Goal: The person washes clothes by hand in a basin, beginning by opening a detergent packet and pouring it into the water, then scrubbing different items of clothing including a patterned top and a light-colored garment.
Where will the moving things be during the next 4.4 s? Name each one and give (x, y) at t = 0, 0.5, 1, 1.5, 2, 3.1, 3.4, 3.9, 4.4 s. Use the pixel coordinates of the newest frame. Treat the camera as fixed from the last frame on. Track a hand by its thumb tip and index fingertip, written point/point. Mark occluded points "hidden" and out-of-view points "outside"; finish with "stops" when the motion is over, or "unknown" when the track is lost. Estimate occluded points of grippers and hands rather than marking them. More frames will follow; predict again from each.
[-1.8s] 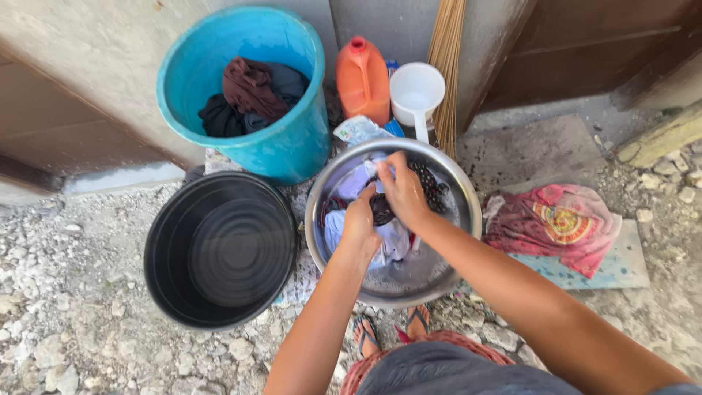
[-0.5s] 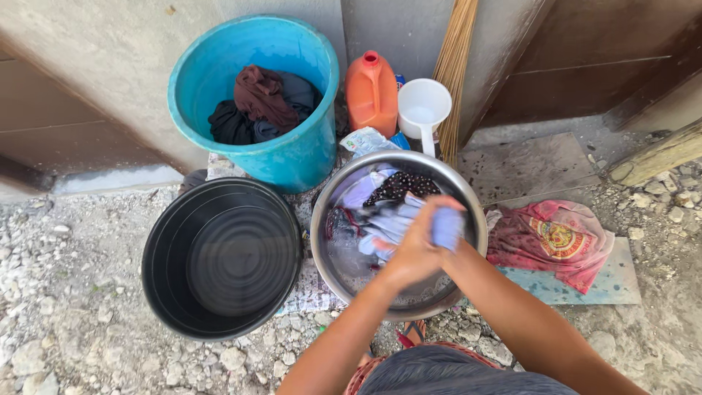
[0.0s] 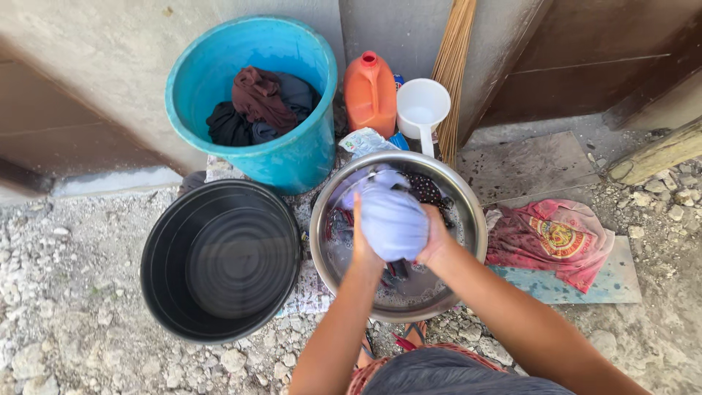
light blue garment with dark trim: (393, 223) (388, 218) (392, 209) (389, 225) (305, 128) (254, 130) stops
dark polka-dot garment: (426, 190) (426, 190) (426, 190) (426, 190) (426, 190) (426, 190) (426, 190) (416, 188) (405, 201)
red garment with white trim: (421, 239) (421, 239) (421, 239) (421, 239) (421, 239) (386, 235) (395, 236) (391, 258) (391, 258)
left hand: (350, 194)/(374, 184) (394, 193)/(381, 182) (373, 191)/(391, 189) (385, 190)/(404, 193) (265, 130)/(294, 119) (365, 254)/(367, 245) (381, 257)/(385, 240) (381, 212)/(380, 219) (345, 177)/(355, 178)
right hand: (409, 203)/(392, 202) (420, 201)/(378, 219) (397, 197)/(400, 181) (382, 229)/(382, 209) (419, 191)/(410, 198) (434, 267)/(417, 238) (398, 267)/(400, 264) (417, 149)/(414, 159) (405, 217)/(410, 186)

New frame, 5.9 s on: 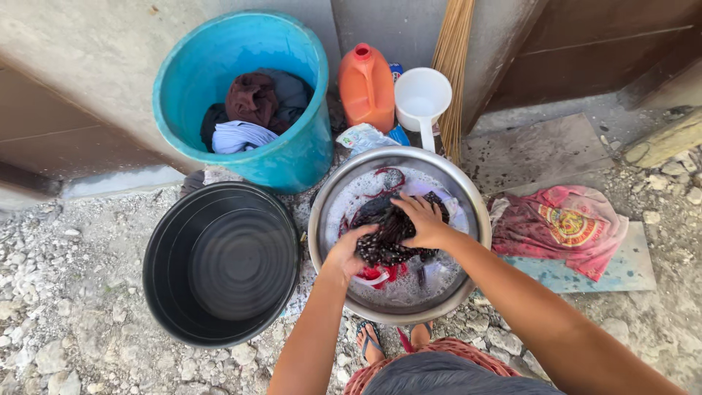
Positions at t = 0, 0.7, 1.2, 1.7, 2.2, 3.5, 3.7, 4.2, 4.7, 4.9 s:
dark polka-dot garment: (392, 230) (384, 208) (399, 220) (395, 204) (413, 227) (404, 256) (413, 266) (425, 295) (435, 319) (430, 262)
left hand: (373, 222)/(380, 219) (367, 207)/(377, 199) (371, 186)/(382, 189) (357, 214)/(340, 207) (366, 196)/(359, 191) (359, 199)/(356, 189) (390, 226)/(379, 219) (386, 216)/(382, 201) (393, 212)/(387, 186) (343, 207)/(344, 196)
right hand: (406, 243)/(397, 200) (363, 216)/(370, 216) (407, 180)/(416, 175) (404, 233)/(409, 227) (420, 152)/(425, 143) (387, 210)/(392, 216) (399, 193)/(400, 202) (411, 187)/(401, 192) (410, 182)/(399, 179) (470, 144)/(448, 158)

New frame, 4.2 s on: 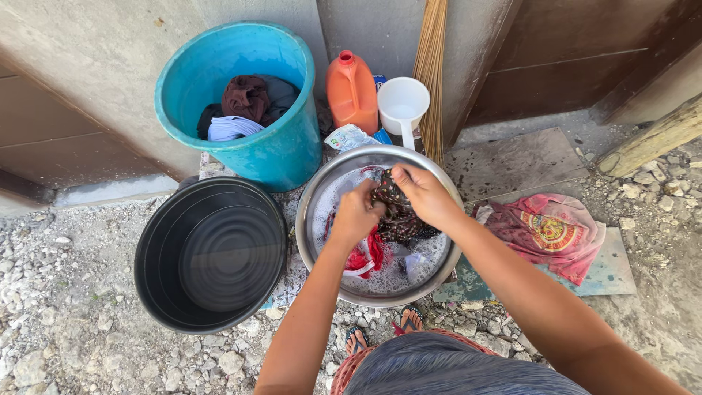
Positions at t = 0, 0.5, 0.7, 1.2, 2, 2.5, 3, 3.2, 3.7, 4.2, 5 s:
dark polka-dot garment: (401, 212) (403, 210) (401, 190) (360, 195) (391, 223) (414, 172) (373, 209) (380, 216) (382, 236) (393, 205) (376, 204)
left hand: (377, 204)/(373, 190) (382, 199)/(377, 175) (337, 200)/(338, 190) (310, 141)/(322, 142) (375, 177)/(388, 185) (385, 220)/(383, 210) (316, 165)/(326, 164) (351, 187)/(364, 180) (372, 189)/(386, 192) (378, 206)/(371, 199) (330, 184)/(344, 181)
right hand: (398, 171)/(389, 179) (396, 161)/(387, 164) (448, 127)/(430, 143) (380, 216)/(380, 194) (379, 180)/(386, 176) (476, 88)/(463, 104) (395, 205)/(395, 184) (381, 173)/(385, 158) (369, 200)/(372, 195) (408, 146)/(402, 153) (395, 180)/(388, 161)

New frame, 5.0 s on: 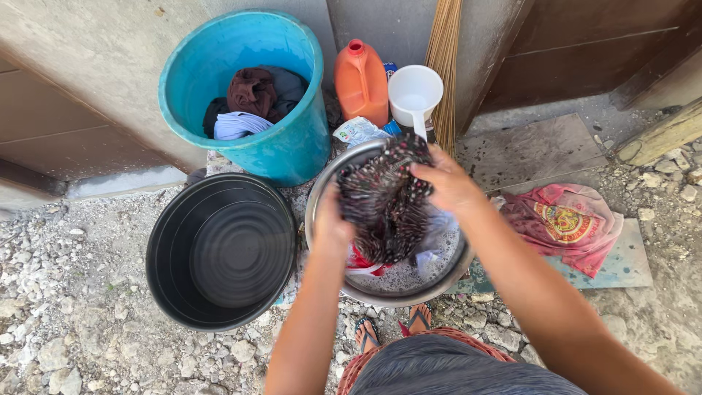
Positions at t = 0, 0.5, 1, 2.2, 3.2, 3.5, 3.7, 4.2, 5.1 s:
dark polka-dot garment: (384, 200) (392, 215) (396, 185) (364, 209) (363, 215) (386, 218) (388, 212) (389, 223) (375, 218)
left hand: (337, 178)/(351, 175) (377, 188)/(384, 182) (331, 196)/(324, 179) (313, 204)/(311, 188) (308, 190)/(313, 180) (340, 203)/(348, 200) (376, 197)/(381, 193) (383, 196)/(391, 194) (314, 191)/(316, 183)
right hand: (404, 176)/(397, 156) (367, 198)/(371, 188) (443, 147)/(448, 136) (442, 194)/(430, 179) (418, 227)/(414, 200) (407, 175)/(393, 170) (355, 214)/(365, 218) (375, 193)/(378, 189) (433, 207)/(421, 186)

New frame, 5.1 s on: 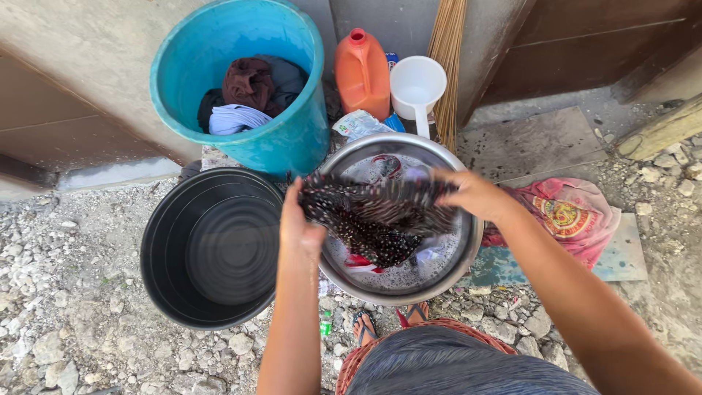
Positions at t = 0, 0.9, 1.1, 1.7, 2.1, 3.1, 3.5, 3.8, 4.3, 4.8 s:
dark polka-dot garment: (375, 215) (404, 213) (387, 210) (377, 181) (376, 210) (401, 215) (423, 174) (374, 206) (402, 223) (392, 220)
left hand: (313, 187)/(315, 179) (385, 174)/(396, 173) (383, 184)/(381, 169) (291, 179)/(318, 170) (302, 180)/(316, 174) (398, 194)/(396, 192) (370, 203)/(363, 201) (318, 159)/(334, 158) (380, 191)/(392, 189) (380, 175)/(383, 181)
right hand: (435, 205)/(423, 182) (413, 157)/(412, 155) (400, 182)/(396, 180) (437, 120)/(430, 118) (408, 202)/(408, 188) (396, 166)/(387, 181) (454, 113)/(454, 101) (406, 201)/(407, 182) (379, 181)/(385, 185) (385, 172)/(390, 189)

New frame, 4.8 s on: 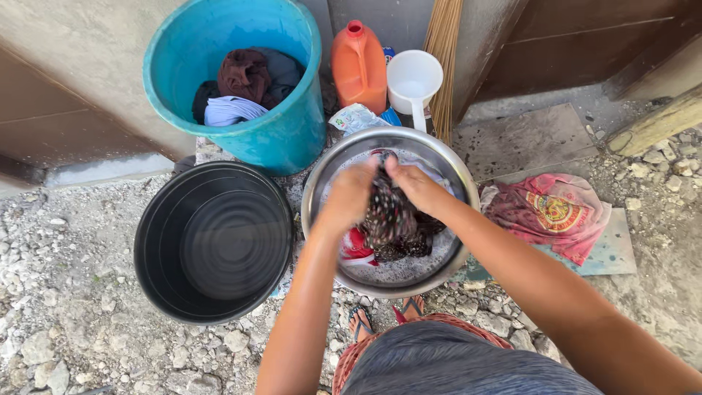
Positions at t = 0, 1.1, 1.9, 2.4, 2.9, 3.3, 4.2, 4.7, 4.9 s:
dark polka-dot garment: (391, 214) (416, 209) (406, 204) (366, 203) (402, 228) (403, 222) (375, 212) (365, 210) (385, 211)
left hand: (379, 168)/(381, 175) (375, 174)/(384, 173) (403, 219)/(398, 203) (285, 128)/(297, 132) (380, 182)/(392, 182) (392, 178)/(393, 185) (312, 161)/(315, 168) (310, 163)/(325, 169) (345, 181)/(371, 177)
right hand: (384, 165)/(388, 182) (364, 190)/(371, 194) (415, 135)/(406, 139) (404, 211)/(404, 184) (376, 169)/(381, 179) (391, 159)/(391, 155) (415, 188)/(405, 182) (402, 212)/(396, 193) (372, 187)/(370, 178)

